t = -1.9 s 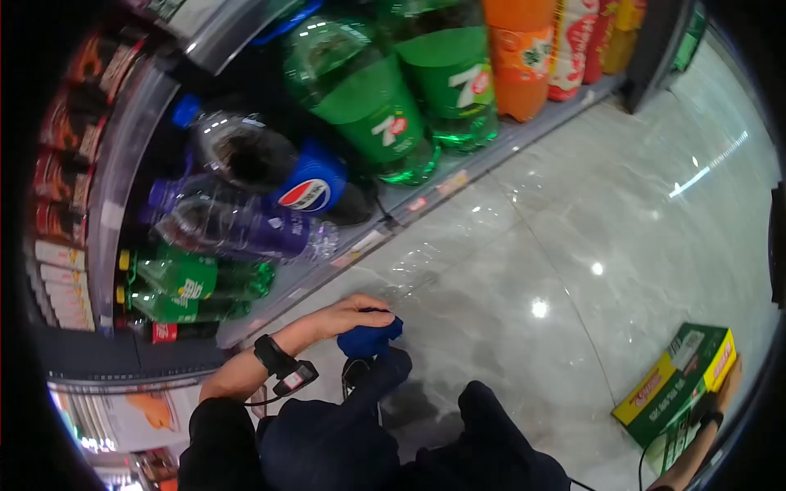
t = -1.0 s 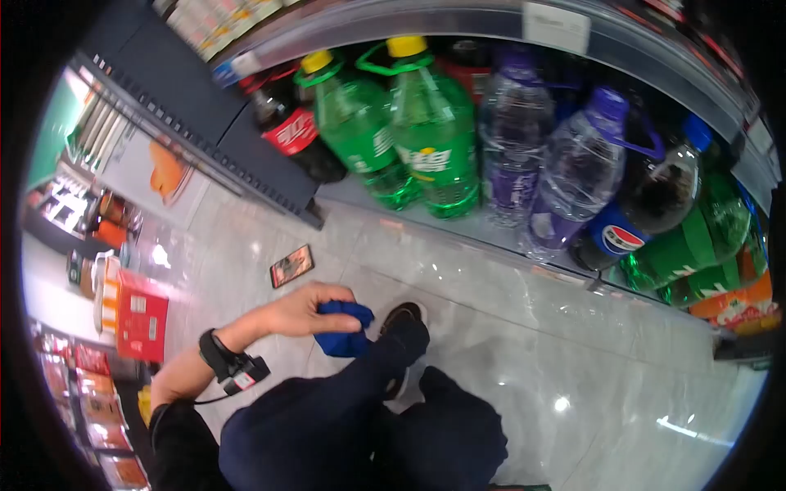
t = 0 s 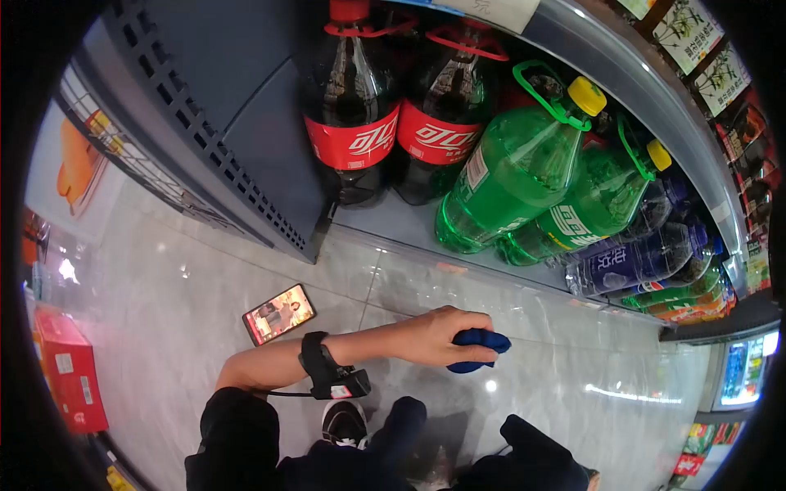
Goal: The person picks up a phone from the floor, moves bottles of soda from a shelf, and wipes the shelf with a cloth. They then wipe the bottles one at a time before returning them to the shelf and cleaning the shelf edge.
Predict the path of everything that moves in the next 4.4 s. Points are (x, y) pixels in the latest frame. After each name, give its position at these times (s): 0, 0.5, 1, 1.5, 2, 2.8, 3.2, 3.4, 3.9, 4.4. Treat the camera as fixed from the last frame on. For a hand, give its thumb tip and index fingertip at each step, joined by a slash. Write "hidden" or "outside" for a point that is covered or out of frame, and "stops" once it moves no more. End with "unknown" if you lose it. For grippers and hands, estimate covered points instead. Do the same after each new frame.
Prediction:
blue cloth: (476, 349) (476, 354) (441, 359) (455, 356) (452, 361) (422, 358) (425, 369) (438, 364) (462, 355) (458, 345)
left hand: (491, 359)/(486, 345) (464, 368)/(482, 345) (370, 347)/(363, 310) (340, 345)/(324, 313) (272, 340)/(262, 296) (268, 354)/(240, 302) stops
right hand: outside/(579, 484) (559, 470)/(560, 459) (453, 367)/(442, 348) (463, 359)/(455, 344) (459, 365)/(453, 352) (442, 356)/(446, 359) (443, 348)/(444, 354) (462, 335)/(456, 337) (485, 313)/(458, 315) (473, 348)/(458, 339)

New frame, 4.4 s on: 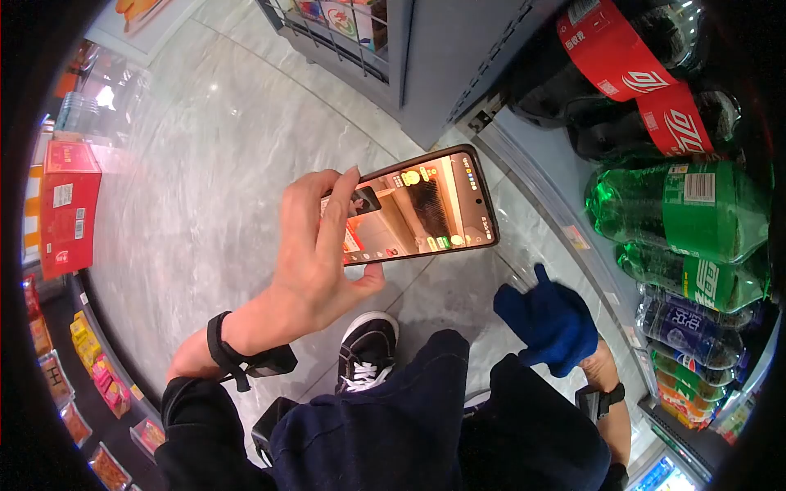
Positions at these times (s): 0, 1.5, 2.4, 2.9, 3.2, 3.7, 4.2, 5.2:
blue cloth: (549, 322) (504, 302) (504, 302) (504, 302) (504, 302) (504, 302) (587, 338) (653, 379)
smartphone: (409, 207) (481, 234) (470, 208) (482, 198) (413, 199) (336, 193) (339, 187) (360, 209)
left hand: (358, 257)/(359, 172) (401, 201)/(480, 244) (384, 183)/(481, 218) (399, 177)/(487, 203) (357, 184)/(419, 202) (302, 164)/(331, 187) (310, 170)/(311, 175) (726, 316)/(755, 298)
right hand: (566, 334)/(551, 316) (535, 247)/(537, 182) (534, 262)/(567, 173) (484, 278)/(534, 157) (540, 275)/(547, 239) (512, 306)/(521, 301) (519, 335)/(523, 338) (605, 353)/(609, 354)

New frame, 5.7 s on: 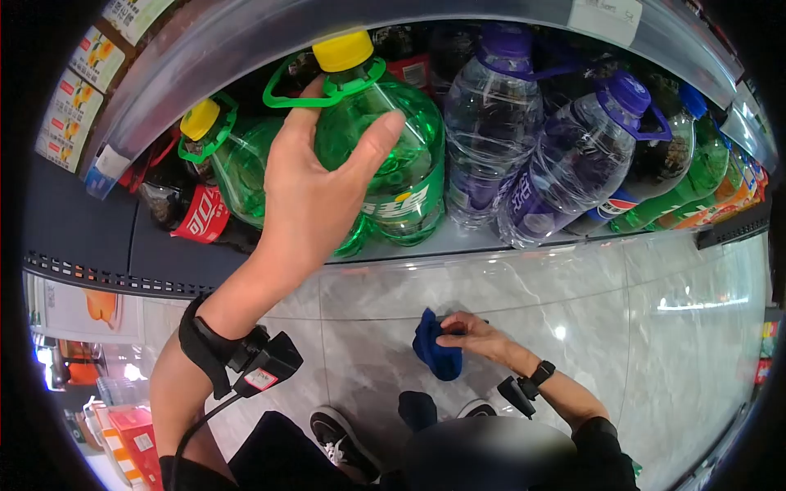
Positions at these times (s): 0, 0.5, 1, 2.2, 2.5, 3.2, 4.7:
blue cloth: (436, 347) (429, 351) (421, 358) (237, 290) (295, 233) (293, 224) (464, 359)
large green Sprite bottle: (252, 172) (252, 172) (248, 215) (301, 314) (325, 327) (239, 353) (394, 334)
left hand: (396, 133)/(360, 93) (241, 253)/(228, 230) (232, 173)/(223, 158) (286, 397)/(270, 391) (306, 414)/(314, 410) (214, 430)/(197, 405) (385, 341)/(386, 313)
right hand: (441, 342)/(444, 334) (423, 347)/(425, 331) (425, 354)/(423, 343) (239, 352)/(232, 335) (288, 264)/(289, 241) (280, 248)/(298, 237) (457, 381)/(465, 367)

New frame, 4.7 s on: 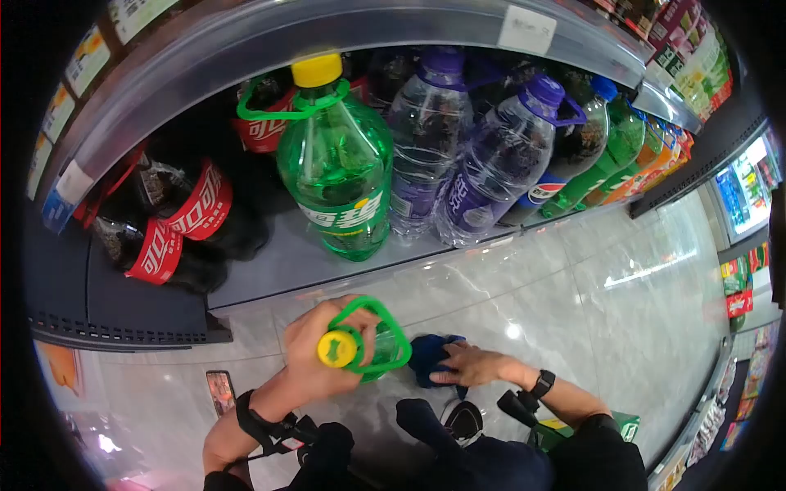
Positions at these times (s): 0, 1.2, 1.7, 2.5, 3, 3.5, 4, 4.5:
blue cloth: (434, 360) (328, 407) (325, 405) (184, 325) (212, 307) (275, 246) (243, 319) (305, 401)
large green Sprite bottle: (366, 344) (392, 309) stops
large Coca-Cola bottle: (200, 203) (203, 202) (210, 253) (266, 323) (301, 336) (302, 317) (240, 373) (228, 429)
left hand: (363, 346)/(362, 315) (157, 148)/(133, 147) (173, 267)/(146, 262) (269, 422)/(259, 419) (291, 440)/(293, 431) (277, 424)/(284, 419) (216, 482)/(220, 480) (185, 456)/(175, 448)
right hand: (434, 380)/(436, 368) (342, 379)/(313, 383) (338, 387)/(319, 392) (198, 339)/(190, 320) (222, 357)/(214, 339) (241, 236)/(239, 238) (190, 292)/(205, 299) (272, 385)/(283, 384)

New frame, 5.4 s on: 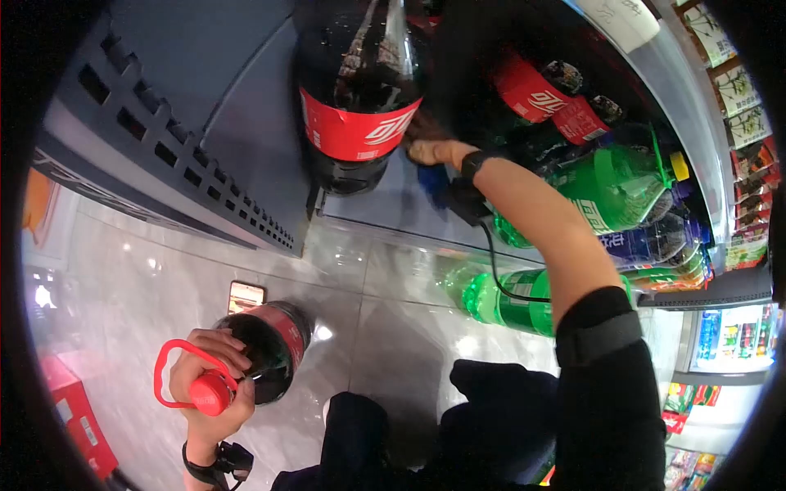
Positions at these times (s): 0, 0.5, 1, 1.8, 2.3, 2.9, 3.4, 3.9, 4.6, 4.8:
blue cloth: (434, 182) (438, 180) (416, 238) (405, 247) (430, 204) (420, 166) (444, 154) (473, 117) (356, 321) (358, 178)
large Coca-Cola bottle: (262, 350) (250, 364) (234, 374) (228, 384) (151, 382) (132, 364) (128, 381) stops
large Coca-Cola bottle: (361, 110) (361, 110) (361, 110) (361, 110) (361, 110) (361, 110) (361, 110) (370, 116) (352, 253) (356, 269)
left hand: (247, 380)/(231, 373) (242, 369)/(231, 369) (240, 369)/(233, 369) (224, 373)/(220, 376) (91, 396)/(93, 388) (84, 361)/(83, 359) (244, 364)/(221, 316) (443, 14)/outside (409, 394)/(382, 412) (407, 391)/(403, 414)
right hand: (398, 139)/(392, 122) (405, 214)/(428, 190) (418, 229)/(433, 209) (421, 262)/(417, 249) (403, 172)/(407, 136) (394, 191)/(394, 167) (509, 128)/(486, 108) (513, 73)/(483, 50) (362, 331)/(317, 307) (361, 190)/(338, 170)

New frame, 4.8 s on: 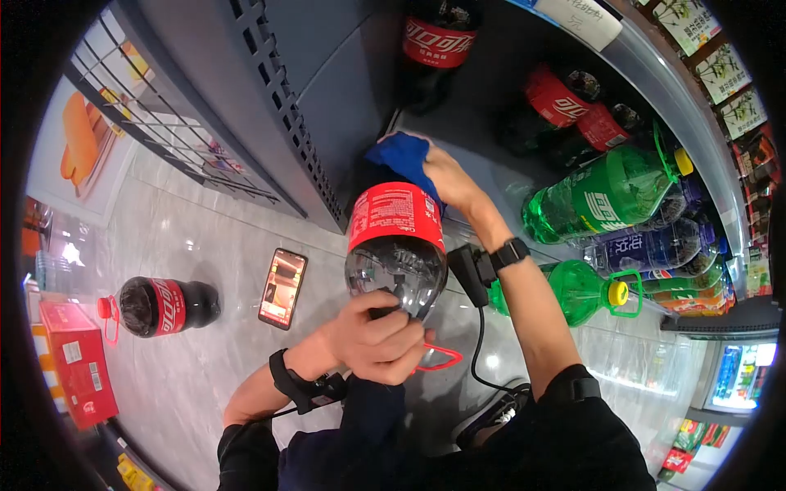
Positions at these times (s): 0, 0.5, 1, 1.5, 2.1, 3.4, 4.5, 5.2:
blue cloth: (404, 160) (374, 169) (430, 183) (396, 299) (405, 88) (353, 84) (366, 37) (382, 153)
large Coca-Cola bottle: (395, 233) (403, 252) (391, 234) (342, 281) (303, 262) (305, 252) stops
left hand: (424, 332)/(417, 344) (406, 366)/(415, 361) (420, 370)/(421, 360) (349, 274)/(332, 260) (288, 242)/(271, 237) (280, 220)/(260, 214) (278, 222)/(255, 214) (278, 226)/(254, 218)
right hand: (406, 169)/(389, 152) (384, 173)/(379, 159) (405, 146)/(406, 161) (375, 256)/(355, 266) (349, 162)/(340, 116) (353, 61)/(361, 44) (378, 34)/(382, 25) (405, 67)/(449, 26)

